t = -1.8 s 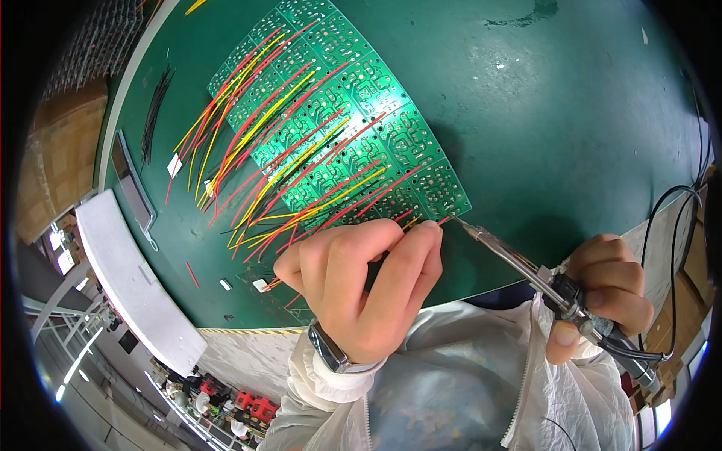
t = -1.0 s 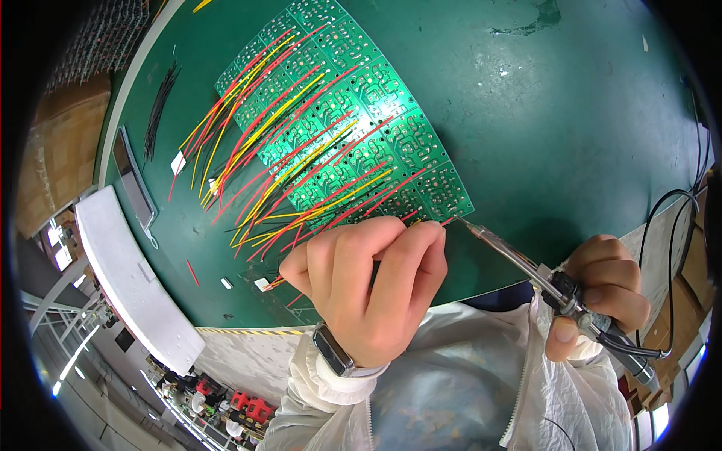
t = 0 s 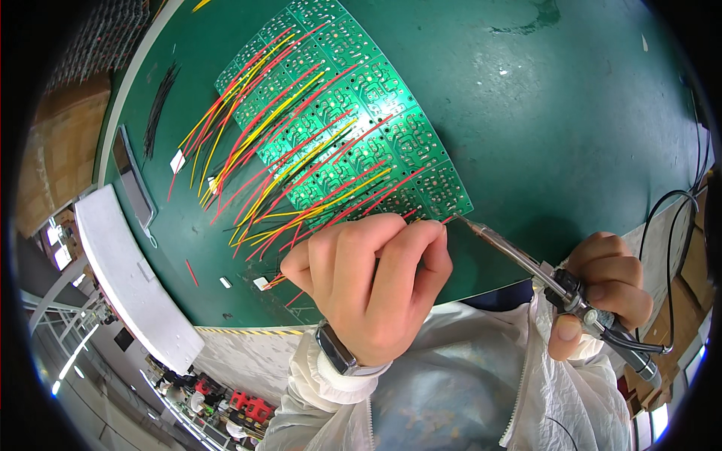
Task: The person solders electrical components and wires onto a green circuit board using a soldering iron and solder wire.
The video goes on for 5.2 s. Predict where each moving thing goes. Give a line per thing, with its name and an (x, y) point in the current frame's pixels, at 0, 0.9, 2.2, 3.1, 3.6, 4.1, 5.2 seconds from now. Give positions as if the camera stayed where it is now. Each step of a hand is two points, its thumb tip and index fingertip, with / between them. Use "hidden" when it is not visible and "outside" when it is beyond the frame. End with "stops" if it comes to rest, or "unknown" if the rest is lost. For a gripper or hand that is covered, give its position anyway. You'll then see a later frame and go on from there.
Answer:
soldering iron with solder feed tube: (569, 294) (583, 289) (613, 38) (555, 29) (560, 48) (575, 52) (570, 67)
red wire: (444, 221) (448, 217) (411, 275) stops
black wire: hidden hidden hidden (168, 101) (225, 72) (354, 68) (366, 70)
left hand: (417, 236)/(428, 227) (421, 233)/(430, 227) (425, 275)/(441, 271) (177, 99)/(171, 95) (220, 115)/(204, 90) (336, 91)/(329, 77) (336, 91)/(334, 75)
right hand: (542, 340)/(590, 299) (562, 321)/(603, 288) (580, 28)/(607, 17) (503, 32)/outside (501, 59)/(538, 13) (541, 65)/(568, 28) (549, 88)/(574, 40)

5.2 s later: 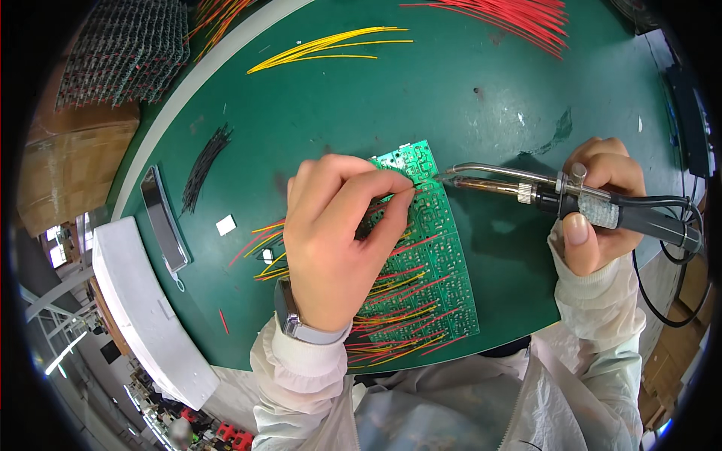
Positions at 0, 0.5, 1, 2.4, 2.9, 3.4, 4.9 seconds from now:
soldering iron with solder feed tube: (575, 202) (571, 203) (567, 204) (576, 193) (585, 188) (587, 190) (586, 239)
black wire: (416, 185) (418, 183) (418, 183) (422, 181) (402, 190) stops
black wire: hidden hidden hidden hidden hidden (219, 143) (439, 221)
left hand: (387, 195)/(389, 185) (392, 197)/(395, 187) (389, 196)/(392, 185) (396, 197)/(399, 190) (304, 165)/(289, 146) (213, 148)/(207, 146) (413, 229)/(415, 229)

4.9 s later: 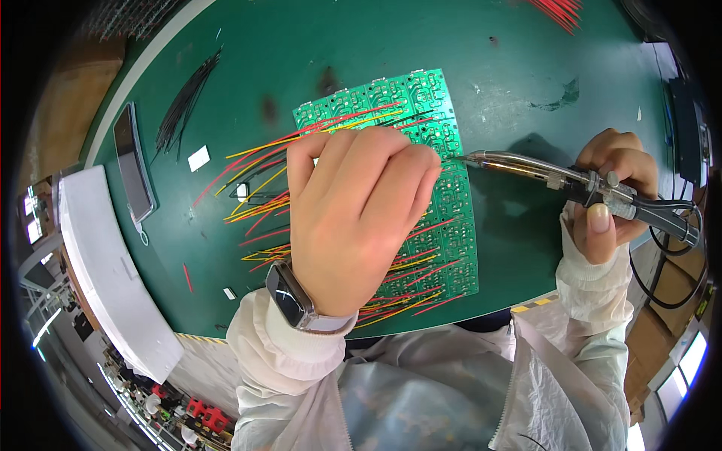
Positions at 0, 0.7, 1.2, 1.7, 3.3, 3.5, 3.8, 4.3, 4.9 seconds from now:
soldering iron with solder feed tube: (598, 194) (598, 194) (594, 196) hidden (593, 204) (592, 207) (591, 208) (588, 207) (599, 207)

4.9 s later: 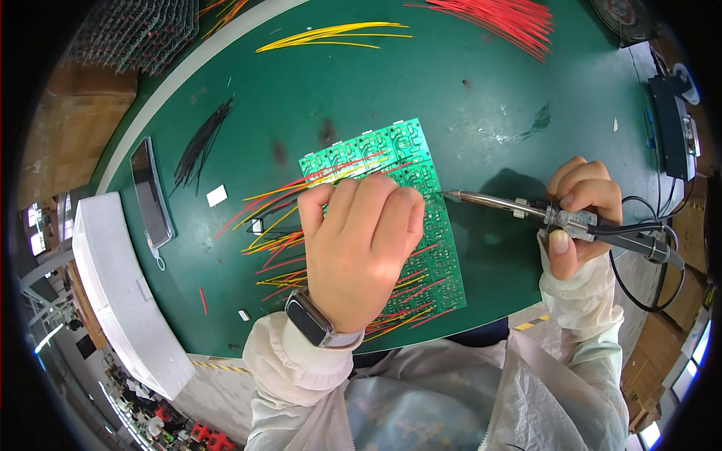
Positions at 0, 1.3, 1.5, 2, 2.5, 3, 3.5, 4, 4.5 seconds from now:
soldering iron with solder feed tube: (566, 222) (614, 164) (600, 175) (592, 188) (588, 191) (585, 200) (575, 231) (567, 257) (562, 261)
black wire: (428, 195) (424, 191) (405, 198) (355, 217) stops
black wire: hidden hidden hidden hidden (223, 119) (238, 183) (426, 241) (428, 242) (433, 237)
right hand: (546, 241)/(569, 204) (593, 169)/(614, 145) (579, 175)/(605, 157) (572, 185)/(599, 172) (566, 187)/(594, 175) (561, 192)/(589, 180) (547, 237)/(575, 210) (540, 277)/(567, 239) (543, 281)/(569, 239)

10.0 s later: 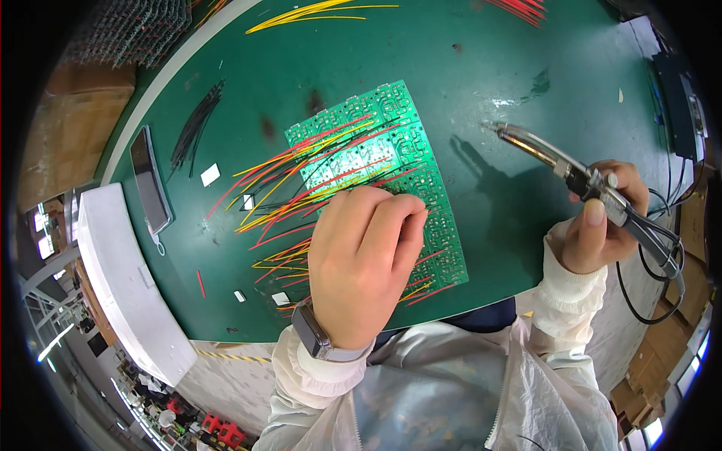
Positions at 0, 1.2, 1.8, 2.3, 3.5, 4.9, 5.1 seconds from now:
soldering iron with solder feed tube: (598, 192) (601, 146) (593, 163) (586, 169) (577, 208) (567, 243) (567, 245)
black wire: (429, 209) (355, 199) stops
black wire: hidden hidden (190, 111) (337, 233) (418, 235) (422, 223) (424, 222)
left hand: (406, 219)/(408, 210) (199, 125)/(190, 111) (183, 114)/(180, 113) (320, 242)/(315, 238) (395, 239)/(395, 229) (402, 231)/(401, 221) (404, 231)/(404, 223)
right hand: (589, 202)/(607, 173) (589, 155)/(615, 139) (569, 159)/(607, 145) (560, 163)/(596, 148) (549, 213)/(580, 186) (542, 265)/(570, 220) (541, 265)/(570, 223)

